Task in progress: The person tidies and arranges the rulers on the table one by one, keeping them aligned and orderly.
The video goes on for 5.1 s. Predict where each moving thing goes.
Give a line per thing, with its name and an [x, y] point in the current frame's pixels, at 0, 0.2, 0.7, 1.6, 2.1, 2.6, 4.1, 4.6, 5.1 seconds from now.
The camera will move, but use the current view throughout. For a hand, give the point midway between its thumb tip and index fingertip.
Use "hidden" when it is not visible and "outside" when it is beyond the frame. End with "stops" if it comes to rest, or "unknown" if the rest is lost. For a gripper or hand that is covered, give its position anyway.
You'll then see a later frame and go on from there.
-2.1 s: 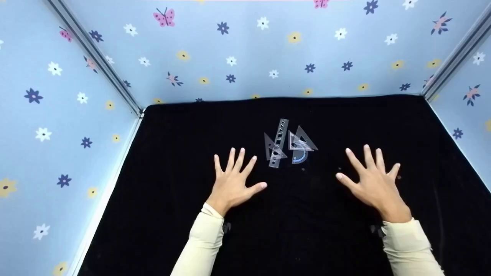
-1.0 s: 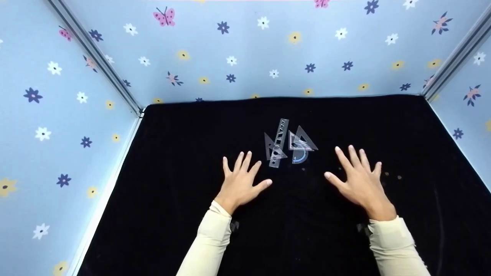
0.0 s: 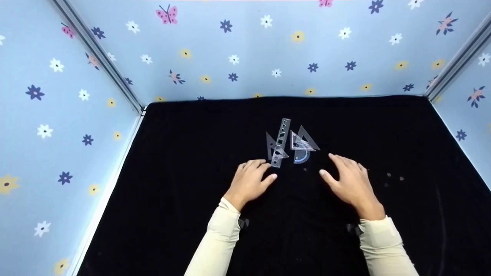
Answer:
left hand: [267, 166] [269, 167] [272, 167] [269, 163] [269, 161] [268, 159] [261, 137] [262, 132] [265, 137]
right hand: [320, 159] [320, 160] [315, 162] [299, 160] [290, 157] [285, 155] [282, 159] stops

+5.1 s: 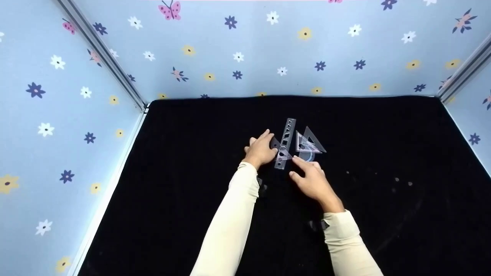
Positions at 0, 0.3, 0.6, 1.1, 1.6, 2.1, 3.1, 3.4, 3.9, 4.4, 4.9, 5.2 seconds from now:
narrow clear purple-tinted set square: [280, 151] [281, 152] [281, 153] [281, 154] [282, 155] [282, 155] [279, 154] [277, 154] [272, 155] [267, 158] [264, 162] [263, 165]
left hand: [269, 137] [270, 138] [271, 141] [272, 144] [271, 145] [270, 143] [258, 136] [256, 138] [250, 142] [242, 148] [239, 155] [236, 159]

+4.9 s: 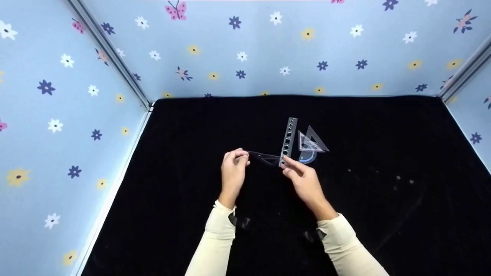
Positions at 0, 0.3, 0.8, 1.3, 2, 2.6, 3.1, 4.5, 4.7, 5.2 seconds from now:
narrow clear purple-tinted set square: [267, 159] [265, 162] [263, 165] [263, 168] [261, 170] [259, 173] [256, 176] [249, 182] [247, 182] [245, 182]
left hand: [242, 152] [239, 156] [235, 158] [234, 161] [233, 165] [232, 169] [232, 175] [225, 175] [223, 176] [221, 176]
right hand: [279, 160] [278, 163] [278, 166] [278, 169] [278, 170] [275, 174] [271, 178] [260, 190] [258, 191] [256, 194]

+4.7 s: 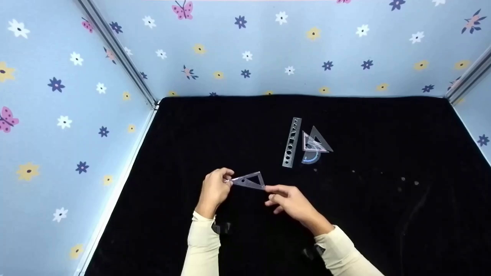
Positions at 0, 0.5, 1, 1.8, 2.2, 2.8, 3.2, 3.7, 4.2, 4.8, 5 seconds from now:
right hand: [261, 190] [259, 192] [259, 191] [258, 192] [258, 193] [258, 193] [258, 194] [258, 193] [262, 189] [280, 173] [287, 168]

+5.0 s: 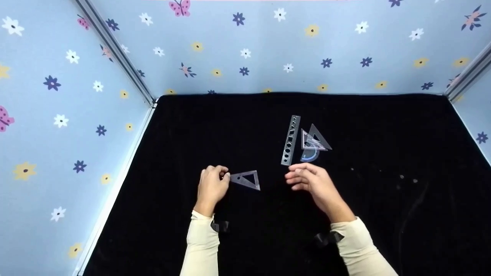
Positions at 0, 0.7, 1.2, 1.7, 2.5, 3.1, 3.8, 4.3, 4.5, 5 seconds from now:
left hand: [222, 169] [228, 166] [240, 168] [256, 171] [281, 161] [294, 153] [301, 141] [302, 137] stops
right hand: [286, 167] [303, 159] [317, 155] [326, 151] [329, 149] [332, 144] [328, 148] stops

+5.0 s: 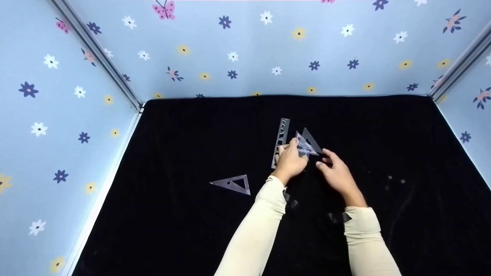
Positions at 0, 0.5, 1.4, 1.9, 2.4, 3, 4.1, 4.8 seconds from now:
clear gray 45-degree set square: [309, 143] [311, 144] [311, 145] [310, 146] [308, 148] [302, 151] [299, 156] [298, 160]
left hand: [295, 143] [296, 143] [296, 144] [296, 143] [295, 148] [289, 153] [290, 158] [289, 160]

